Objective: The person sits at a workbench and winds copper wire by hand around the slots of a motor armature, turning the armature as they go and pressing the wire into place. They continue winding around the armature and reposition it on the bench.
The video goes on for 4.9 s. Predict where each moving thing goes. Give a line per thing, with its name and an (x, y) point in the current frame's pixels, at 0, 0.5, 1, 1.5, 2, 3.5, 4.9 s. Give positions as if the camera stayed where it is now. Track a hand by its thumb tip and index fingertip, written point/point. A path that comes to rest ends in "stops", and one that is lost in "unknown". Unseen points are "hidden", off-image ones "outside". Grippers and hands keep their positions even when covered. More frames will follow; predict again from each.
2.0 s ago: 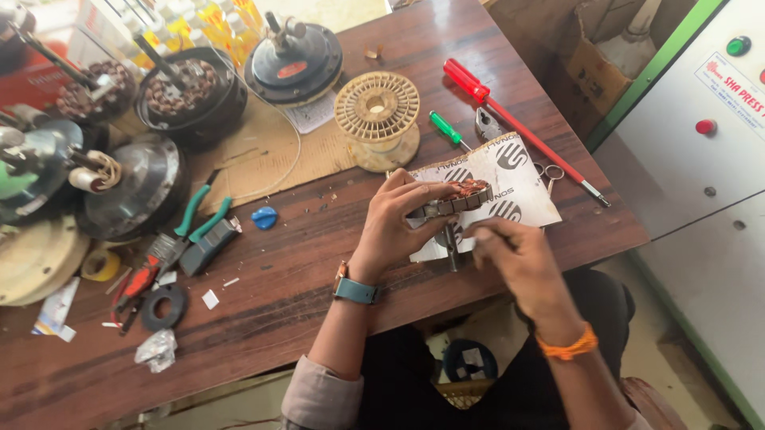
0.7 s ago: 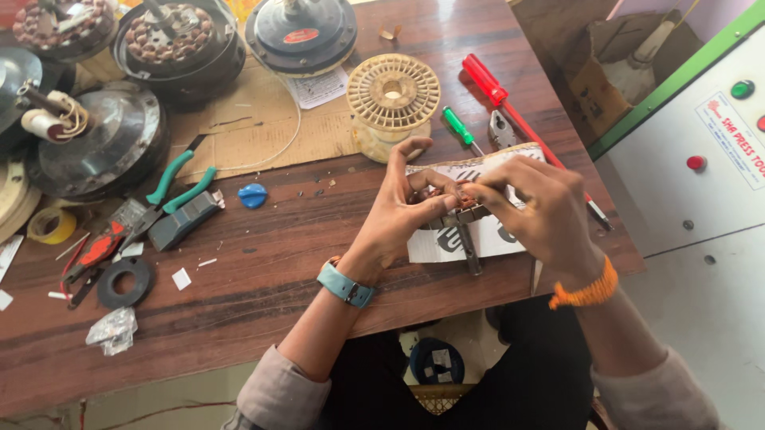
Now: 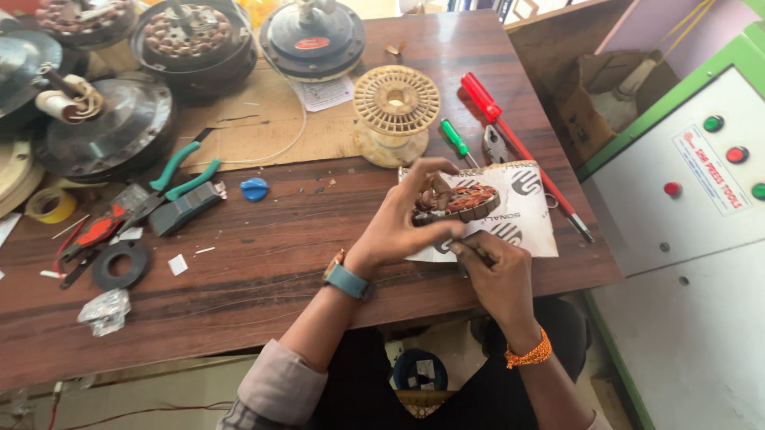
copper-wound motor armature: (458, 204) (463, 206) (455, 207) (457, 204) (464, 209) (466, 202) (480, 201)
thin copper wire: (453, 242) (503, 219) (465, 178) (449, 184) (463, 238) (469, 175) (537, 224)
left hand: (461, 228)/(452, 167) (473, 229)/(464, 182) (473, 228)/(443, 153) (458, 205)/(428, 128) (447, 220)/(442, 153) (454, 182)/(431, 144) (489, 225)/(479, 199)
right hand: (456, 244)/(461, 246) (509, 219)/(517, 219) (470, 179)/(477, 172) (454, 184)/(459, 174) (462, 241)/(468, 255) (466, 176)/(479, 164) (536, 221)/(539, 220)

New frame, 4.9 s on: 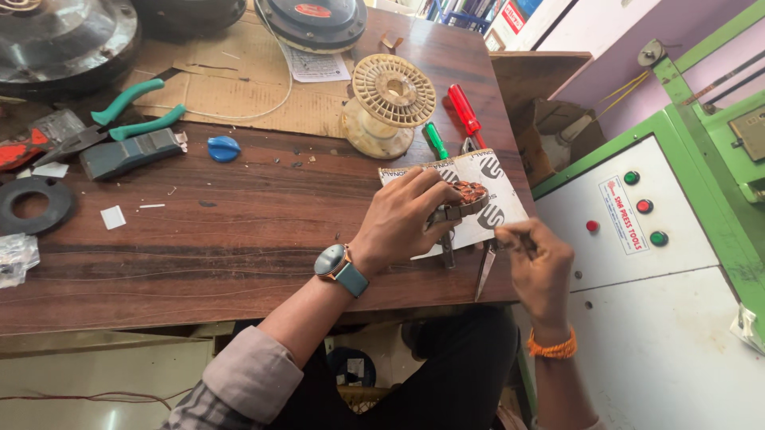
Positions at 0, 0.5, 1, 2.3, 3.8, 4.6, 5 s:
copper-wound motor armature: (452, 201) (446, 202) (440, 197) (456, 203) (440, 214) (442, 213) (449, 218)
thin copper wire: (495, 231) (465, 194) (448, 169) (447, 243) (461, 197) (441, 238) (436, 254)
left hand: (455, 224)/(452, 199) (450, 220)/(452, 192) (448, 215)/(427, 156) (460, 235)/(461, 166) (445, 232)/(442, 175) (439, 220)/(433, 149) (444, 223)/(446, 210)
right hand: (495, 227)/(497, 227) (470, 195)/(479, 191) (451, 171)/(457, 161) (450, 248)/(453, 260) (463, 197)/(470, 192) (443, 239)/(453, 241) (438, 254)/(442, 268)

